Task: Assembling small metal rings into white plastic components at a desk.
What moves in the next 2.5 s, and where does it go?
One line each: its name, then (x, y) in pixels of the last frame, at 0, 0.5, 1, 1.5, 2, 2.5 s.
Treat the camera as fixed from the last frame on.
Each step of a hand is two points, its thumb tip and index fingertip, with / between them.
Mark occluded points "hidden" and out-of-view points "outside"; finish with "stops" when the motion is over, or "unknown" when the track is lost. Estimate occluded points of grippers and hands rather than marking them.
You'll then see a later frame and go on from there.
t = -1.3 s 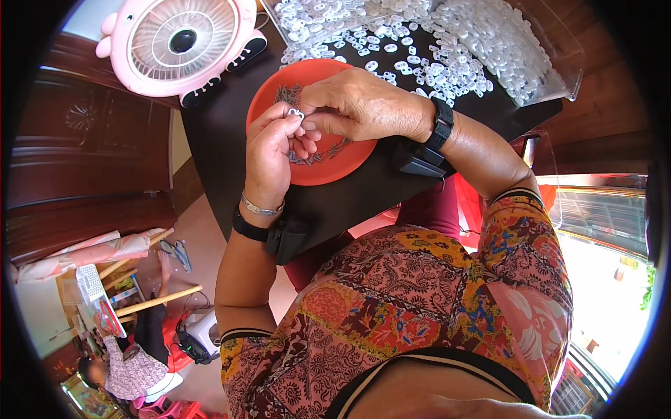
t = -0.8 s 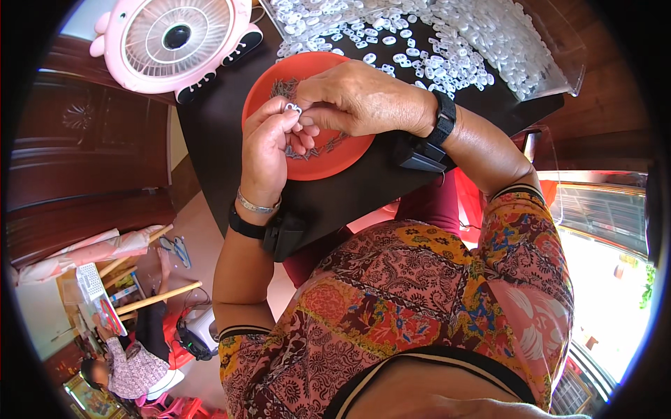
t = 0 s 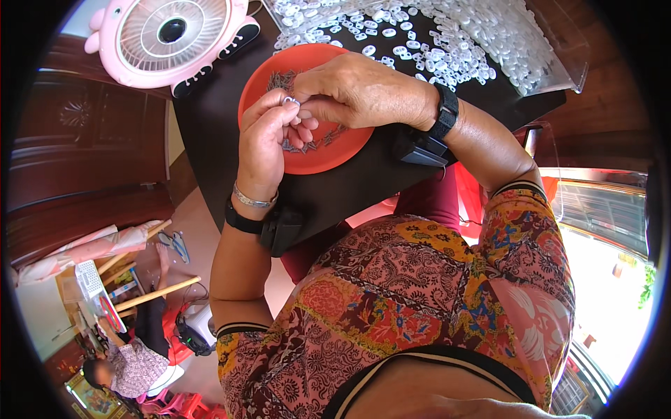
right hand: (309, 112)/(305, 106) (304, 82)/(308, 79) (298, 81)/(300, 87) (297, 85)/(301, 91) (299, 84)/(303, 90) (294, 90)/(303, 94)

